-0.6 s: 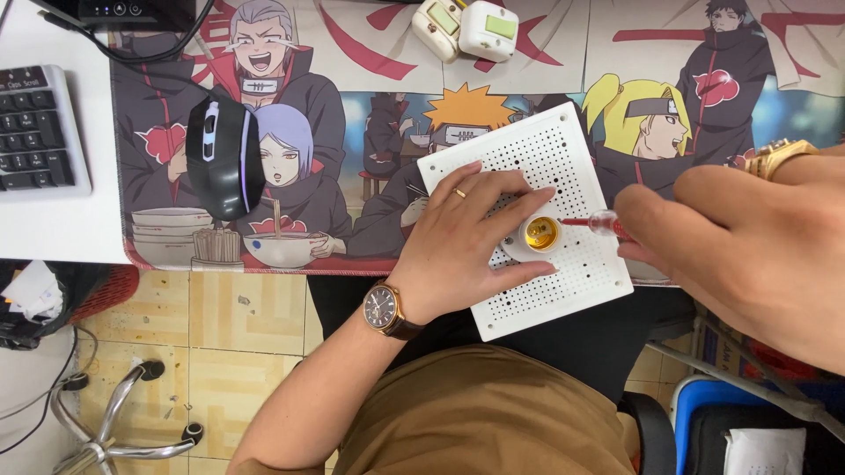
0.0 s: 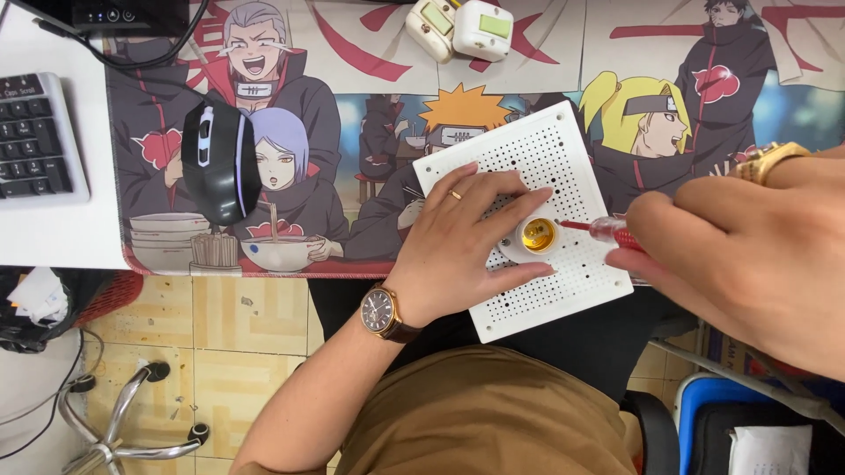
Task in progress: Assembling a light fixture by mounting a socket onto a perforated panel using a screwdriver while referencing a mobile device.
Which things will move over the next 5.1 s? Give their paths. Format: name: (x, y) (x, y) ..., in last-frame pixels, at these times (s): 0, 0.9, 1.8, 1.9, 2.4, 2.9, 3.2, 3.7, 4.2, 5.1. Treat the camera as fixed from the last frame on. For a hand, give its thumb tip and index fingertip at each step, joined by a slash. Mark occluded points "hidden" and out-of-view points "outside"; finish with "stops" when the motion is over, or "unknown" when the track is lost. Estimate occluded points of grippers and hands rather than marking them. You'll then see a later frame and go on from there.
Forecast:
red screwdriver with clear and red handle: (618, 232) (610, 226) (626, 226) (639, 215) (637, 218) (623, 226) (597, 228) (632, 223) (621, 220) (614, 227)
right hand: (611, 248)/(689, 237) (669, 208)/(642, 219) (613, 220)/(699, 232) (612, 216)/(718, 232) (613, 211)/(717, 237) (615, 223)/(698, 240) (631, 238)/(613, 206) (619, 241)/(667, 207) (620, 202)/(712, 227) (656, 236)/(635, 221)

